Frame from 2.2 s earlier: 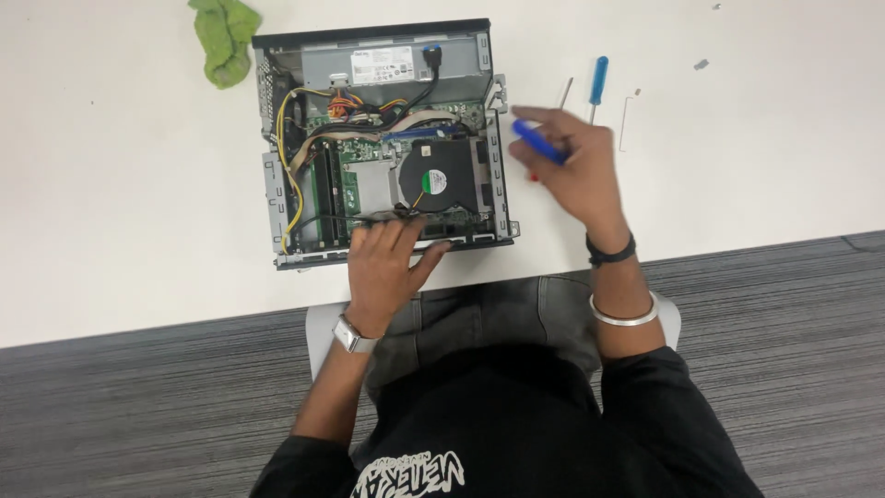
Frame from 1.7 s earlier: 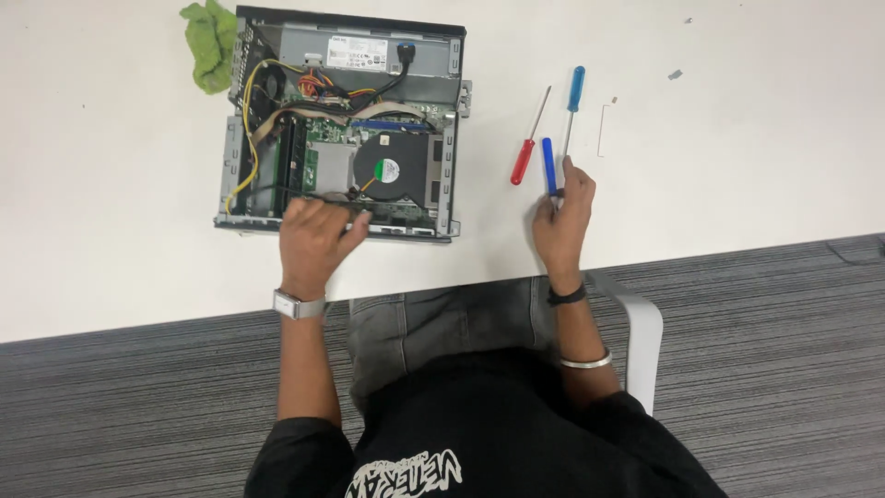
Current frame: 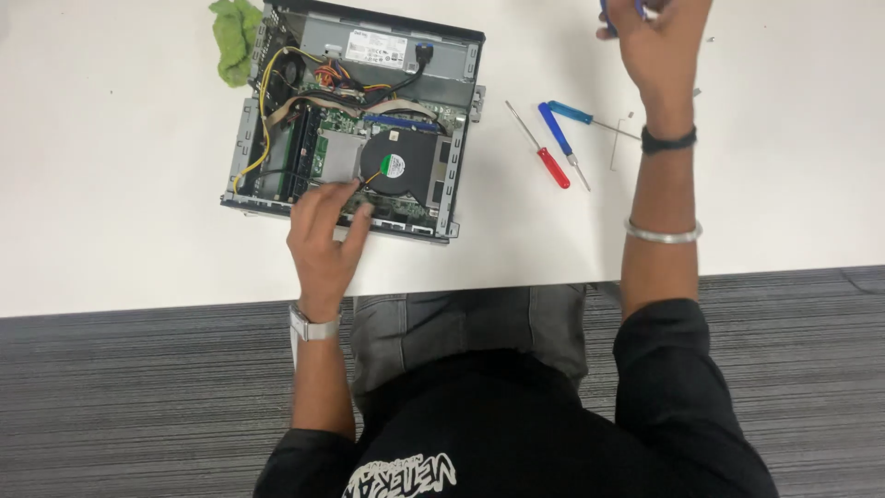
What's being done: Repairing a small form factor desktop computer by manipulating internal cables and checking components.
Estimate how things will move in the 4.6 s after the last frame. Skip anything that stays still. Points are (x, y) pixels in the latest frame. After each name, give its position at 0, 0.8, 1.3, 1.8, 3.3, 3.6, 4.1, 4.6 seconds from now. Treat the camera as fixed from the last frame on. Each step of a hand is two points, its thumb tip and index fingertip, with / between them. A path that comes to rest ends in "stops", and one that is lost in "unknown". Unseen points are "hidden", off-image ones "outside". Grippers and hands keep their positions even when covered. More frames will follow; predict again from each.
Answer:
open desktop computer case: (354, 122) (348, 153) stops
black VGA cable with blue plugs: hidden (463, 271) (527, 253) (495, 252) (456, 292) (464, 270) (462, 264) (522, 275)
left hand: (376, 211)/(361, 191) (447, 264)/(449, 247) (294, 305)/(296, 289) (427, 304)/(420, 244) (382, 297)/(409, 284) (421, 268)/(427, 271) (438, 262)/(435, 250) (403, 261)/(415, 250)

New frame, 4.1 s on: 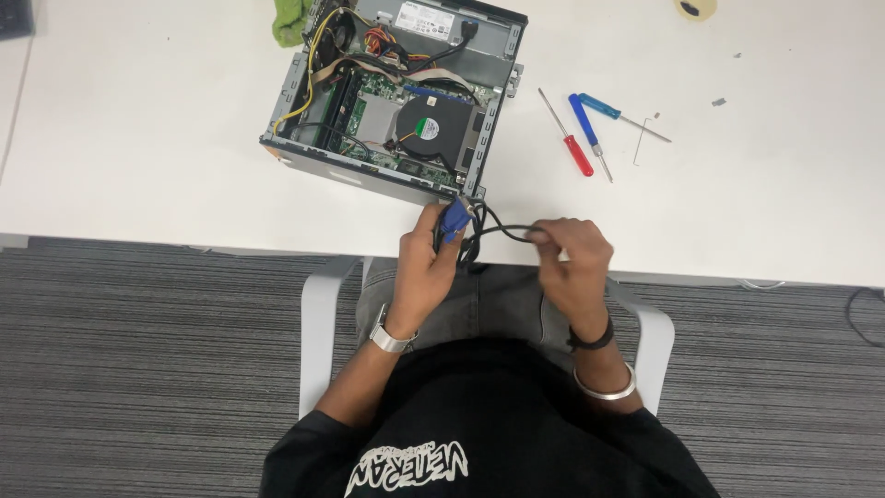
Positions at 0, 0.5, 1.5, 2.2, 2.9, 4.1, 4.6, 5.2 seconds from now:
black VGA cable with blue plugs: (477, 231) (533, 249) (522, 229) (496, 245) (495, 251) (552, 264) (534, 264) (534, 271)
left hand: (455, 225)/(454, 214) (422, 220)/(434, 212) (492, 216)/(490, 220) (450, 209)/(446, 200) (477, 225)/(472, 216) (483, 240)/(516, 204) (498, 261)/(491, 248) (498, 263)/(514, 247)
right hand: (541, 232)/(538, 231) (672, 230)/(646, 228) (545, 277)/(540, 277) (719, 270)/(727, 259) (557, 253)/(549, 247) (511, 270)/(513, 254) (542, 297)/(532, 269) (539, 243)/(553, 245)

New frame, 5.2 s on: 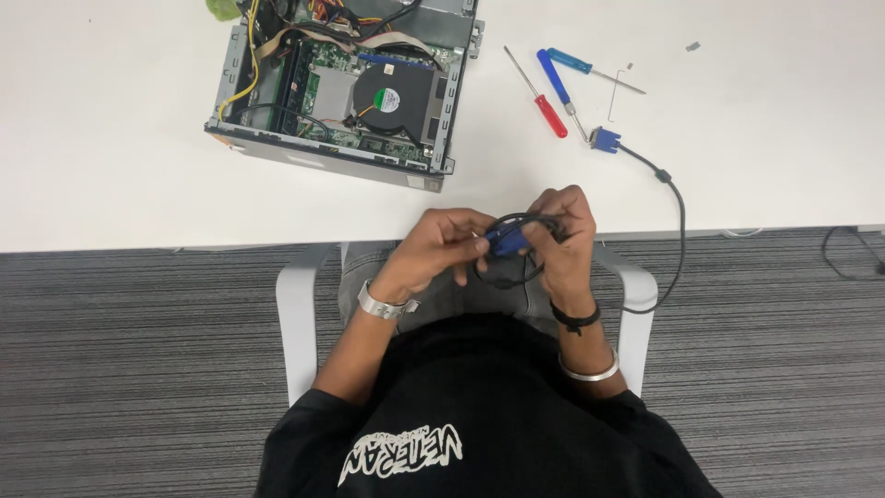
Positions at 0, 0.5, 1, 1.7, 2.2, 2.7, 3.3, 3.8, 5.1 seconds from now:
black VGA cable with blue plugs: (523, 252) (521, 259) (526, 249) (516, 233) (521, 240) (515, 235) (504, 249) (518, 251) (485, 297)
left hand: (485, 246)/(500, 227) (487, 252)/(488, 199) (483, 234)/(493, 227) (486, 241)/(475, 227) (482, 253)/(481, 243) (481, 241)/(469, 245) (451, 225)/(458, 238) (454, 231)/(459, 237) (348, 185)/(326, 171)
right hand: (527, 222)/(542, 223) (532, 223)/(529, 222) (570, 207)/(556, 208) (538, 227)/(530, 221) (544, 206)/(540, 200) (521, 236)/(516, 204) (521, 278)/(515, 285) (535, 278)/(522, 268) (548, 286)/(550, 244)

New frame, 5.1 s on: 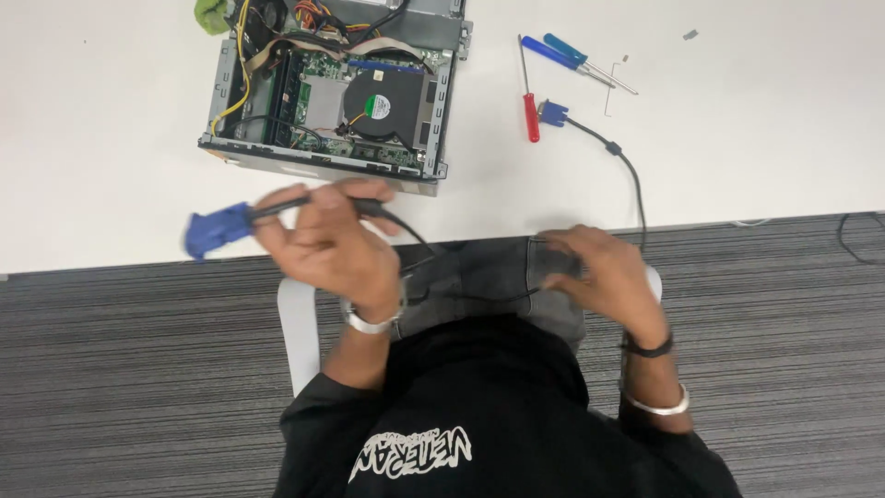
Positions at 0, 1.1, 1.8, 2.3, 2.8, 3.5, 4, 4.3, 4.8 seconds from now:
black VGA cable with blue plugs: (477, 293) (515, 266) (513, 236) (518, 210) (532, 228) (510, 224) (516, 253) (526, 243) (519, 235)
left hand: (326, 190)/(306, 178) (493, 246)/(480, 228) (451, 198)/(446, 193) (422, 199)/(425, 197) (464, 221)/(471, 237) (384, 190)/(406, 200) (486, 233)/(484, 213) (489, 214)/(490, 226) (494, 206)/(501, 227)
right hand: (546, 281)/(546, 238) (558, 320)/(543, 299) (554, 269)/(538, 263) (566, 284)/(571, 281) (595, 271)/(577, 260) (539, 272)/(574, 243) (541, 300)/(582, 275) (568, 275)/(574, 263) (521, 263)/(531, 251)

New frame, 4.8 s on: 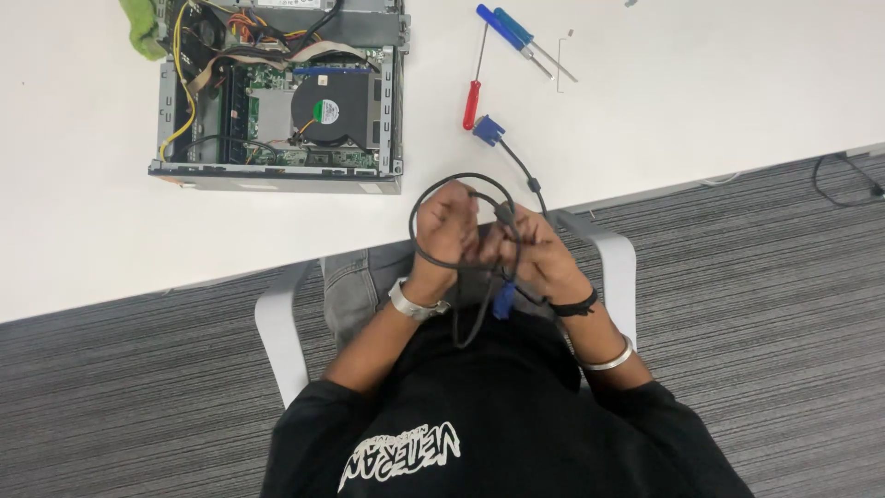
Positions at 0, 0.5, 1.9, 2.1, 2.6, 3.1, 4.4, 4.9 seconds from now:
black VGA cable with blue plugs: (495, 221) (495, 211) (473, 193) (489, 190) (538, 213) (545, 196) (538, 131) (514, 148)
left hand: (466, 194)/(476, 214) (451, 180)/(465, 199) (433, 187)/(446, 192) (450, 198)/(457, 198) (406, 255)/(417, 254) (428, 221)/(426, 216) (498, 220)/(497, 210) (441, 147)/(458, 155)
right hand: (500, 249)/(509, 236) (496, 248)/(473, 216) (542, 209)/(523, 208) (577, 185)/(555, 188) (699, 140)/(672, 147) (648, 129)/(643, 109) (571, 130)/(567, 128) (567, 164)/(560, 175)

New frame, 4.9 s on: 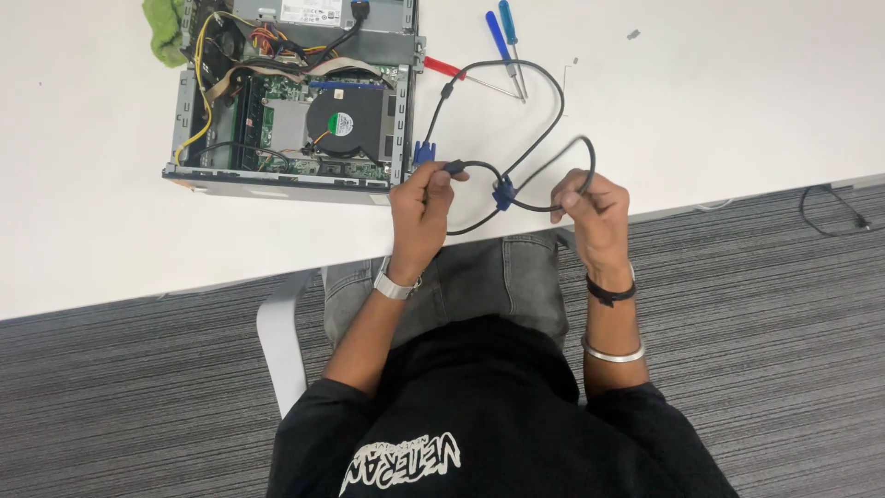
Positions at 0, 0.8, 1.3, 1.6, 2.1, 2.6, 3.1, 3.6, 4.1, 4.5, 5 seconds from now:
open desktop computer case: (295, 95) (295, 95) (295, 95) (307, 97) (310, 102) (318, 103) (315, 103) (313, 102) (308, 104) stops
black VGA cable with blue plugs: (519, 173) (540, 148) (563, 121) (562, 111) (545, 123) (550, 126) (549, 117) stops
left hand: (450, 170)/(466, 178) (516, 255)/(517, 235) (443, 205)/(437, 203) (428, 151)/(394, 125) (413, 165)/(396, 159) (416, 171)/(395, 165) (420, 168)/(401, 160) (420, 169)/(400, 164) stops
right hand: (569, 189)/(562, 199) (560, 183)/(550, 183) (485, 191)/(475, 179) (482, 187)/(471, 174) (453, 205)/(447, 192) (449, 205)/(444, 192) (453, 198)/(445, 184) (456, 195)/(447, 183) (452, 194)/(446, 187) (451, 197)/(445, 192) (445, 196)/(448, 179)

